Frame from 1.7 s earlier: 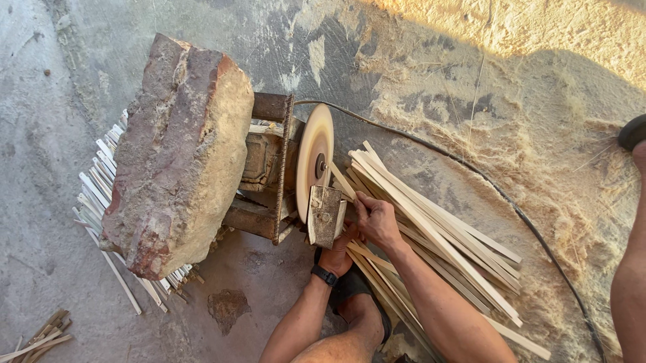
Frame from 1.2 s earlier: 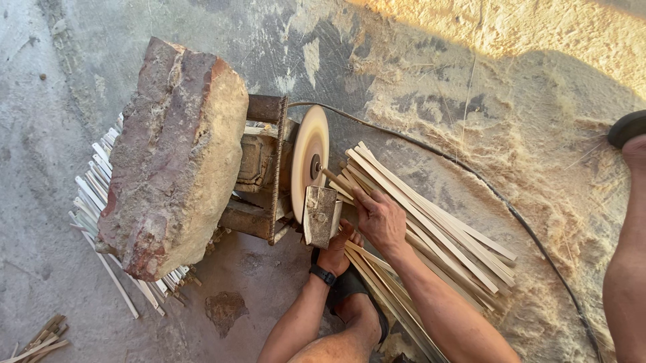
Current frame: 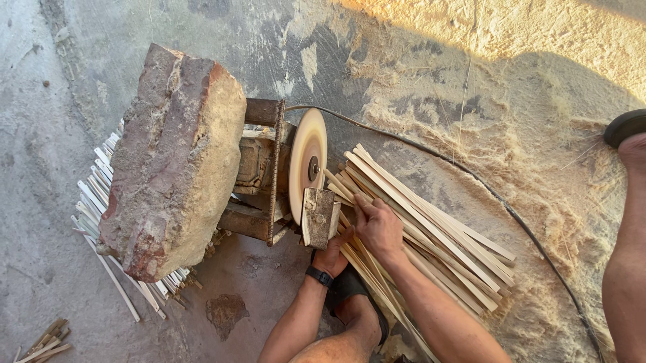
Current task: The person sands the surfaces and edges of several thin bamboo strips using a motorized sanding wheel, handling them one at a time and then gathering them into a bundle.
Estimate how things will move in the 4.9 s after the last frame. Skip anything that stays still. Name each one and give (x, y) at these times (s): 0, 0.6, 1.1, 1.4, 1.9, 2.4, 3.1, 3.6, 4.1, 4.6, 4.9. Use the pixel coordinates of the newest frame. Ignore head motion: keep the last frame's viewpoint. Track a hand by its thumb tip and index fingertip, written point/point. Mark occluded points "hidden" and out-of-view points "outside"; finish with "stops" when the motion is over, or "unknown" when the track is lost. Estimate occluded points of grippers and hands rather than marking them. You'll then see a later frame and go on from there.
right hand: (354, 206)/(356, 198) (368, 235)/(368, 238) (357, 205)/(357, 200) (356, 206)/(358, 194) (368, 232)/(367, 228) (350, 207)/(347, 205) (365, 239)/(364, 238) (352, 211)/(348, 210) (356, 205)/(357, 192) (354, 214)/(351, 209) (346, 205)/(345, 199)

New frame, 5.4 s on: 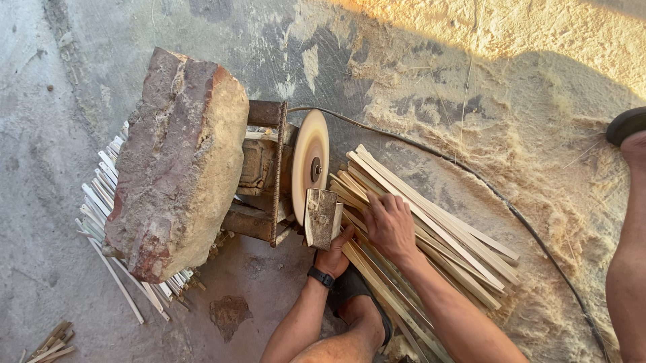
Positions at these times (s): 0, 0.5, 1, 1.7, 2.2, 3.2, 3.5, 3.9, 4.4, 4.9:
thin bamboo strip: hidden hidden hidden hidden hidden (393, 255) (403, 244) hidden hidden hidden
right hand: (364, 212)/(367, 199) (356, 209)/(352, 204) (356, 204)/(356, 193) (362, 212)/(358, 207) (357, 205)/(358, 205) (353, 210)/(352, 204) (355, 207)/(355, 198) (371, 196)/(375, 180) (397, 191)/(399, 192) (395, 197)/(397, 199)

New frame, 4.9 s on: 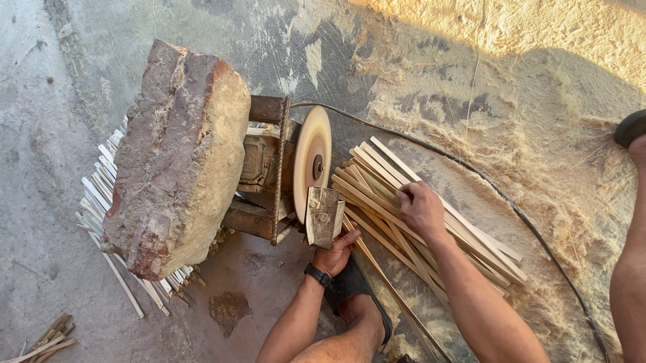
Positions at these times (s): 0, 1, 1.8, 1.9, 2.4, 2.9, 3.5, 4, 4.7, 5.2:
bundle of pale bamboo strips: (419, 230) (419, 230) (419, 230) (419, 230) (419, 230) (419, 230) (419, 230) (419, 230) (419, 230) (400, 230)
thin bamboo strip: hidden (428, 188) (444, 203) (454, 213) (443, 210) (443, 210) (443, 210) (443, 210) (443, 210) hidden
thin bamboo strip: hidden hidden hidden hidden hidden (389, 248) (408, 244) hidden hidden hidden
thin bamboo strip: hidden hidden hidden hidden hidden (390, 291) (393, 290) (400, 254) (400, 242) hidden
left hand: (356, 235)/(348, 222) (353, 234)/(346, 222) (353, 233)/(347, 221) (352, 233)/(350, 223) (351, 231)/(352, 223) (347, 227)/(352, 219) (349, 228)/(350, 218) (346, 226)/(352, 219) (353, 226)/(353, 219) (375, 225)/(372, 227)
right hand: (397, 196)/(400, 198) (373, 174)/(375, 173) (387, 188)/(390, 185) (391, 189)/(398, 179) (376, 237)/(374, 235) (350, 203)/(350, 194) (359, 206)/(360, 188) (371, 219)/(368, 220) (360, 203)/(363, 192) (377, 241)/(404, 212)

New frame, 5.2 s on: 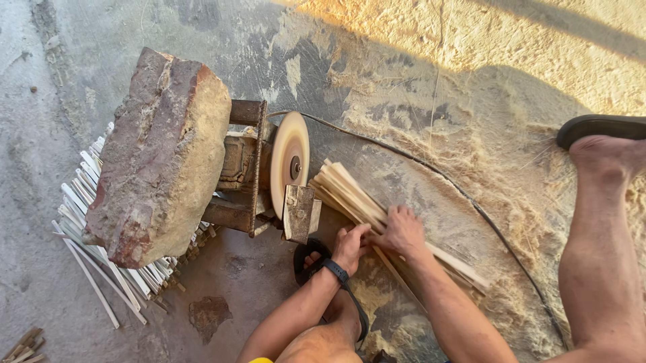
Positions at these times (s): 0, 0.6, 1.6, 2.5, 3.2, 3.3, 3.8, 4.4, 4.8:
bundle of pale bamboo strips: (389, 227) (379, 248) (354, 151) (355, 208) (357, 174) (362, 177) (385, 153) (344, 271) (378, 278)
left hand: (366, 223)/(364, 226) (377, 223)/(373, 223) (378, 156)/(363, 119) (344, 320)/(381, 253) (290, 119)/(295, 117) (298, 127)/(296, 121) (269, 135)/(266, 128) (279, 229)/(280, 229) (341, 232)/(342, 227)
right hand: (369, 239)/(394, 210) (360, 247)/(367, 231) (342, 165)/(344, 148) (342, 208)/(336, 201) (362, 204)/(356, 147) (364, 204)/(362, 149) (390, 162)/(381, 133) (342, 285)/(343, 254) (376, 252)/(375, 251)

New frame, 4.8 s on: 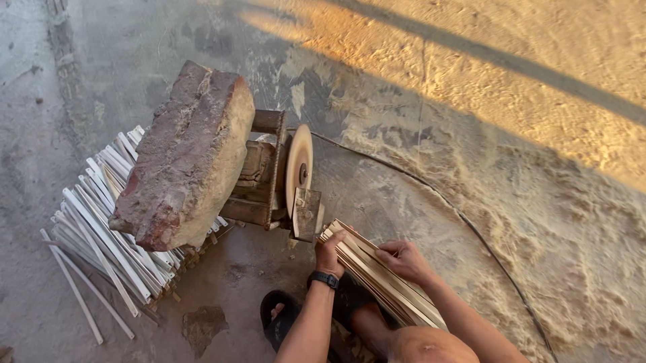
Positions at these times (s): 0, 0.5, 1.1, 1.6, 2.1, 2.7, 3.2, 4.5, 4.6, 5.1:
bundle of pale bamboo strips: (382, 277) (383, 287) (388, 280) (398, 267) (394, 274) (399, 263) (396, 265) (400, 271) (397, 270) (392, 268)
thin bamboo strip: hidden (379, 242) (390, 233) (435, 214) stops
thin bamboo strip: hidden hidden hidden (422, 227) (391, 247) (424, 213) (426, 231) stops
thin bamboo strip: hidden hidden hidden hidden hidden hidden (398, 233) (430, 208) stops
thin bamboo strip: hidden hidden hidden hidden hidden hidden hidden (420, 235) (398, 237) (407, 234)
left hand: (343, 231)/(345, 226) (351, 247)/(351, 239) (354, 234)/(353, 225) (351, 218)/(356, 213) (355, 240)/(354, 226) (357, 220)/(357, 210) (355, 224)/(358, 219) (358, 227)/(362, 224) stops
right hand: (379, 251)/(377, 251) (353, 215)/(353, 206) (355, 206)/(353, 194) (382, 208)/(383, 206) (352, 205)/(350, 200) (368, 203)/(374, 193) (353, 193)/(351, 186) (360, 203)/(358, 194) (350, 197)/(348, 188) (349, 193)/(349, 184)

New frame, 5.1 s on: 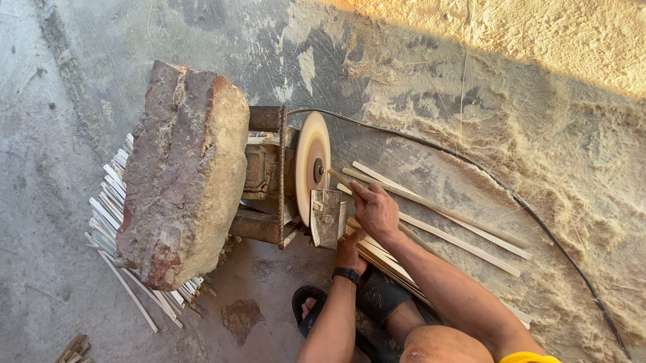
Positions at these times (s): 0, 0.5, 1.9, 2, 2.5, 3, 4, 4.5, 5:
thin bamboo strip: (412, 234) (414, 215) stops
thin bamboo strip: hidden hidden hidden (422, 245) (403, 245) (417, 230) hidden hidden hidden
thin bamboo strip: hidden hidden hidden hidden hidden hidden (408, 240) (436, 228) (436, 228)
thin bamboo strip: hidden hidden hidden hidden hidden hidden hidden (411, 259) (388, 243)
left hand: (365, 232)/(364, 225) (361, 227)/(358, 222) (358, 227)/(356, 221) (357, 228)/(356, 224) (357, 234)/(354, 225) (355, 229)/(352, 222) (357, 233)/(352, 220) (356, 229)/(357, 226) (357, 235)/(356, 227)
right hand: (353, 194)/(352, 184) (377, 232)/(377, 227) (375, 225)/(375, 225) (376, 211)/(374, 212) (342, 196)/(341, 191) (354, 192)/(355, 181) (349, 198)/(347, 186) (370, 228)/(371, 227) (347, 203)/(345, 198)

